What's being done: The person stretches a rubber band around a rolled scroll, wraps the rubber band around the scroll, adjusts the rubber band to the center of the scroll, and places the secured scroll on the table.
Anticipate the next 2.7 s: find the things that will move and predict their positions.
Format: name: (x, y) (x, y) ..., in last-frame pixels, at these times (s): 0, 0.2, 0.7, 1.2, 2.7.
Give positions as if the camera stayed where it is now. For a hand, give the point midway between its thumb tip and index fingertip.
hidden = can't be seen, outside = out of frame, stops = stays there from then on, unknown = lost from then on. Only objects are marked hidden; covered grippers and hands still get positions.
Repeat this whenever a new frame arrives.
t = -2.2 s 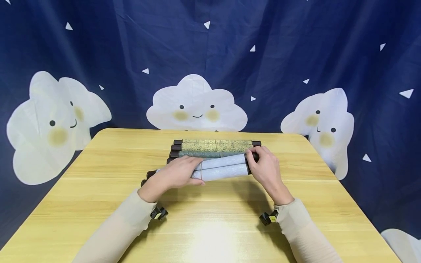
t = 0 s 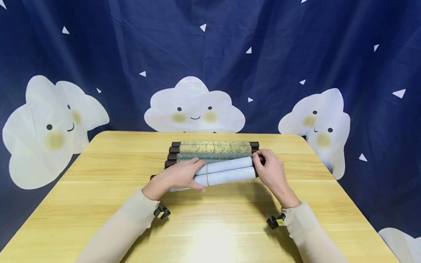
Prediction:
light blue rolled scroll: (207, 175) (209, 173) (216, 171) (219, 172) (216, 176)
thin brown rubber band: (207, 175) (211, 173) (218, 171) (222, 172) (219, 176)
left hand: (205, 177) (208, 175) (214, 173) (218, 174) (215, 177)
right hand: (254, 155) (257, 155) (263, 158) (264, 160) (258, 168)

